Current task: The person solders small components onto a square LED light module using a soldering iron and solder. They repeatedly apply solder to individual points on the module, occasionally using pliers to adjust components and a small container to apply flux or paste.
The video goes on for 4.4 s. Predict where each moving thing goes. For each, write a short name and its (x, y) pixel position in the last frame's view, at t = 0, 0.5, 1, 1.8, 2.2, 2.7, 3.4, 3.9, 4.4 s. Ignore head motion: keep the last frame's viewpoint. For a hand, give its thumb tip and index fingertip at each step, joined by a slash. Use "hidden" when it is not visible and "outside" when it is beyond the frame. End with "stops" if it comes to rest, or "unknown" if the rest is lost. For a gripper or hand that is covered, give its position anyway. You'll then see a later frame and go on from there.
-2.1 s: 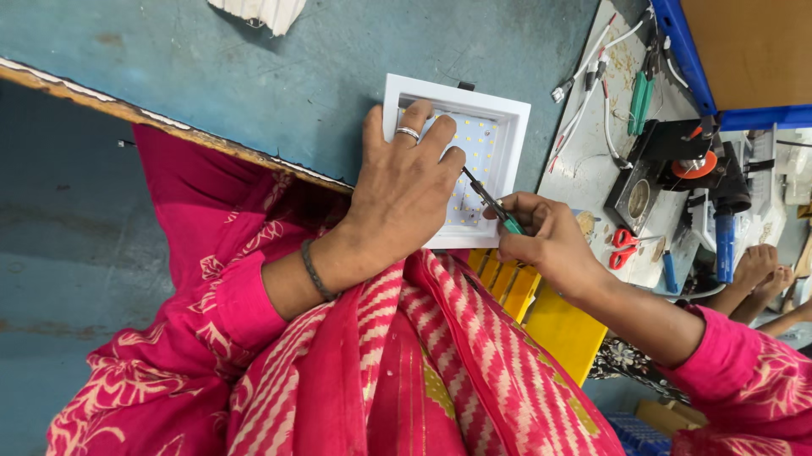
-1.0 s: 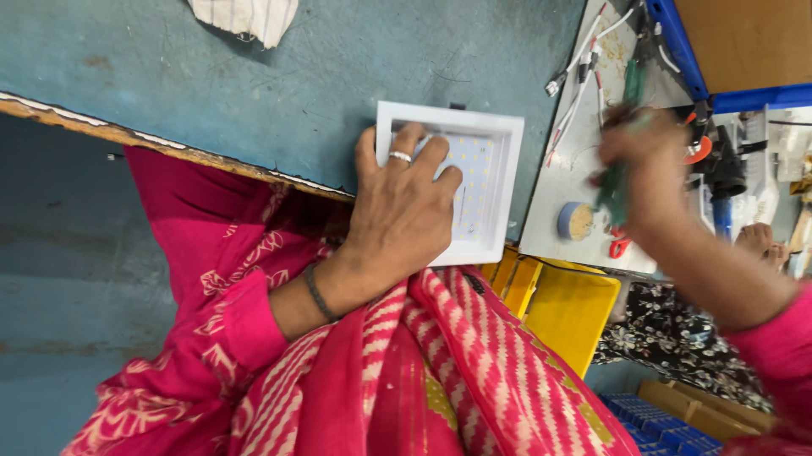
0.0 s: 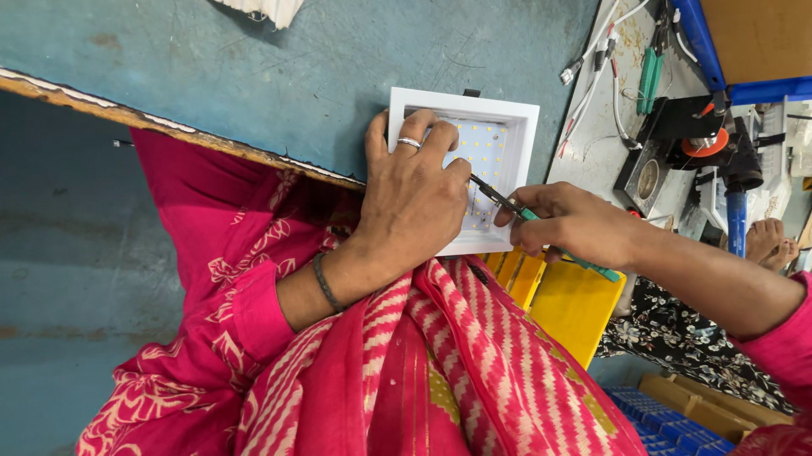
green-handled wire stripper: (530, 218) (529, 215) (523, 217) (548, 216) (544, 229) (533, 223) (524, 225) (699, 161) (577, 220)
left hand: (459, 184)/(455, 177) (458, 182)/(454, 174) (454, 179)/(452, 170) (460, 176)/(458, 172) (466, 183)/(462, 180) (469, 189)/(461, 181) (463, 184)/(455, 178) (461, 189)/(448, 184) (468, 193)/(475, 169)
right hand: (518, 240)/(502, 230) (522, 241)/(513, 230) (519, 247)/(509, 221) (547, 236)/(526, 208) (536, 252)/(512, 231) (509, 241)/(501, 234) (515, 246)/(510, 239) (561, 204)/(554, 189) (571, 241)/(542, 161)

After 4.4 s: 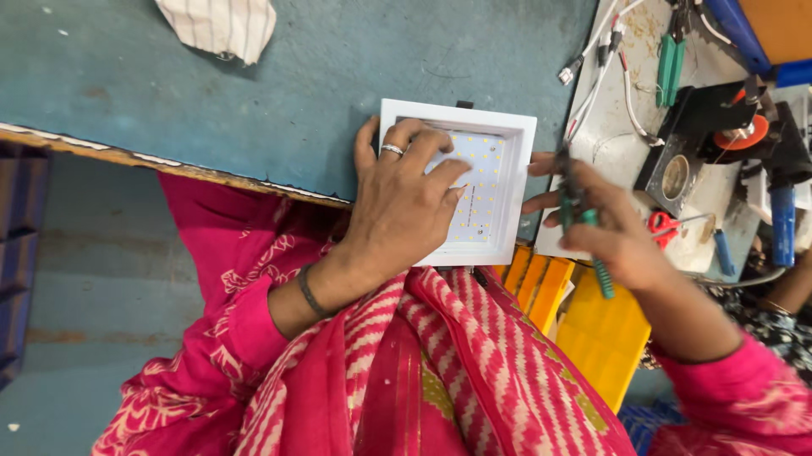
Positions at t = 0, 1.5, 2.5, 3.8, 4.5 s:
white square LED light module: (453, 184) (457, 92) (478, 128) (477, 141) (480, 145)
green-handled wire stripper: (579, 218) (562, 197) (548, 219) (546, 207) (550, 208)
left hand: (458, 195)/(463, 171) (479, 111)/(466, 85) (487, 137)/(479, 137) (490, 150)/(480, 146) (497, 152)/(481, 154)
right hand: (572, 240)/(540, 159) (584, 221)/(568, 167) (557, 231)/(523, 196) (524, 215)/(513, 203) (541, 218)/(513, 207)

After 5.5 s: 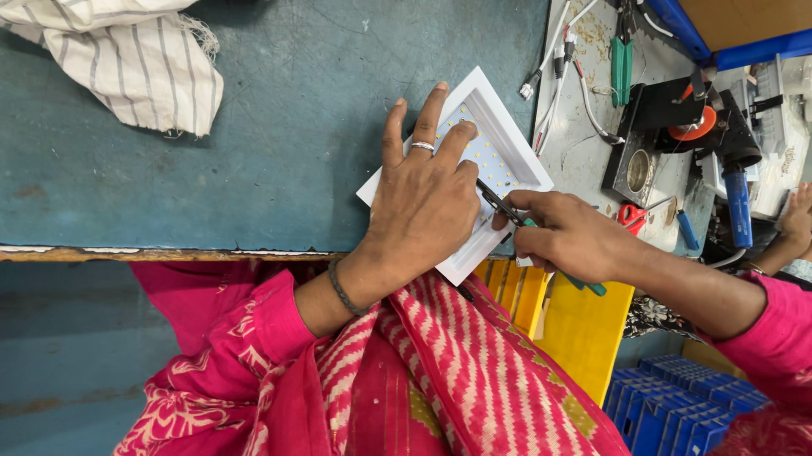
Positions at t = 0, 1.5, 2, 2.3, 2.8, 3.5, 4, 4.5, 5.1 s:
white square LED light module: (457, 176) (476, 190) (487, 195) (478, 201) (488, 206) (466, 191) (465, 194) (463, 195) (461, 201)
green-handled wire stripper: (528, 225) (543, 64) stops
left hand: (471, 191)/(455, 184) (481, 190)/(475, 180) (468, 213)/(469, 199) (461, 204)/(461, 190) (468, 245)/(464, 231) (462, 216)/(467, 210) (463, 209)/(456, 200) (460, 206)/(461, 196) (463, 212)/(457, 202)
right hand: (514, 244)/(504, 233) (543, 197)/(557, 143) (513, 218)/(570, 161) (514, 211)/(564, 147) (523, 210)/(571, 157) (507, 208)/(541, 165) (497, 227)/(505, 210) (476, 223)/(483, 208) (465, 219)/(479, 215)

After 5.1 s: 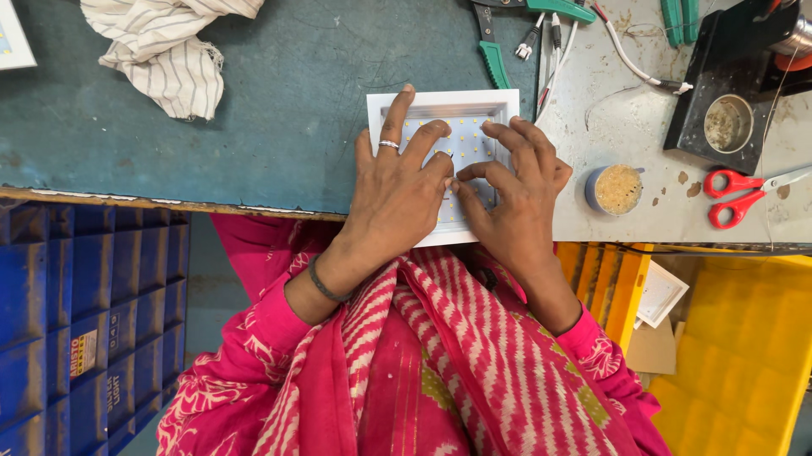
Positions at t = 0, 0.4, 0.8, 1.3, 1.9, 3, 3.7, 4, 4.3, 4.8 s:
white square LED light module: (444, 168) (444, 170) (432, 167) (470, 208) (462, 199) (463, 200) (464, 200) (465, 199) (468, 201) (471, 201)
small round blue flux container: (614, 190) (614, 190) (614, 190) (625, 203) (496, 226) (504, 228) (498, 235) (513, 234) (610, 209) (644, 195)
left hand: (448, 179)/(441, 169) (448, 181)/(441, 171) (442, 180)/(430, 175) (470, 223)/(463, 215) (455, 214)/(452, 205) (455, 214)/(452, 205) (457, 212)/(454, 203) (460, 213)/(454, 205) (460, 209)/(456, 204) (456, 213)/(446, 213)
right hand: (455, 187)/(467, 180) (467, 189)/(471, 177) (605, 228)/(725, 200) (593, 213)/(711, 195) (489, 254)/(559, 201) (494, 257)/(566, 207) (490, 263)/(557, 204) (504, 262)/(586, 209) (586, 237)/(715, 208) (615, 217)/(728, 192)

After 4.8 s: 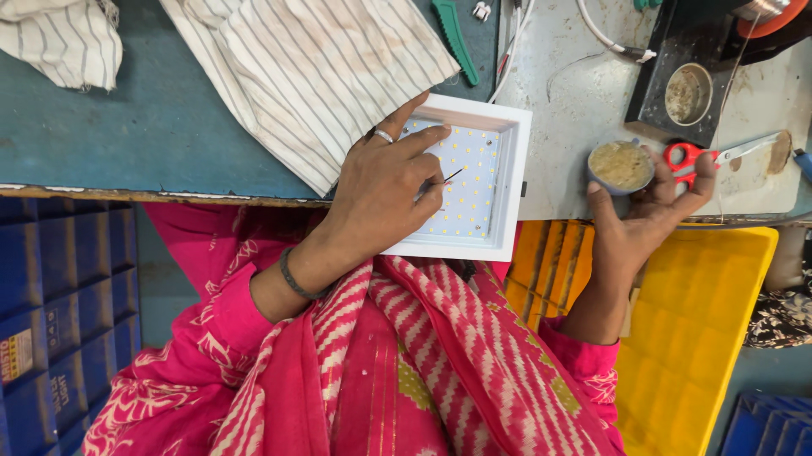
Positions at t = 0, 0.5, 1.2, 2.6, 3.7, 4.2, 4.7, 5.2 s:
white square LED light module: (450, 175) (469, 176) (465, 180) (461, 176) (450, 177) stops
blue-handled soldering iron: outside outside outside (646, 186) (625, 229) (575, 240) stops
left hand: (434, 187)/(424, 188) (458, 177)/(449, 177) (453, 181)/(443, 179) (451, 177)/(445, 178) (438, 184)/(435, 176) stops
right hand: (591, 190)/(701, 165) outside outside (677, 182)/(666, 190) (670, 228)/(651, 224) (602, 239)/(598, 236) (610, 246)/(604, 243) (604, 245)/(604, 241)

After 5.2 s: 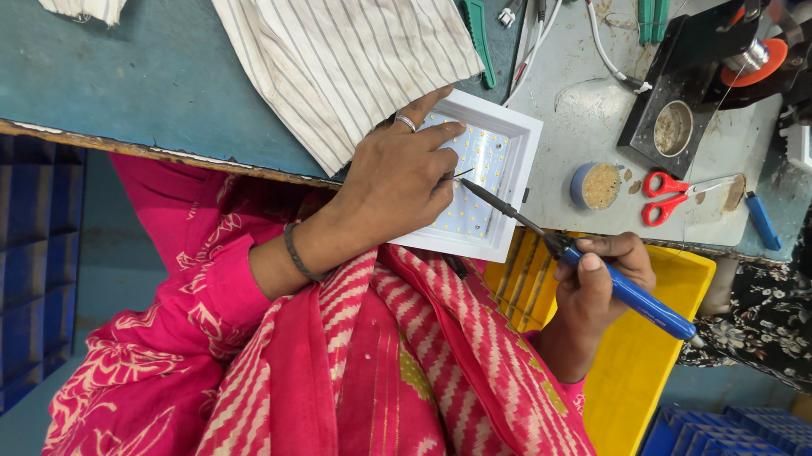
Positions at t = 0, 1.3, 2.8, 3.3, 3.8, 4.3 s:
white square LED light module: (457, 174) (459, 172) (465, 182) (463, 169) (460, 159) (365, 73)
blue-handled soldering iron: (568, 251) (564, 245) (550, 189) (547, 181) (579, 192) (553, 194)
white striped cloth: (336, 63) (336, 63) outside outside outside outside
left hand: (444, 179)/(440, 170) (445, 178)/(450, 159) (360, 17)/outside unknown
right hand: (597, 256)/(593, 252) (592, 250)/(588, 244) (501, 222)/(537, 196) (498, 203)/(536, 181) (497, 205)/(565, 193) (484, 217)/(542, 197)

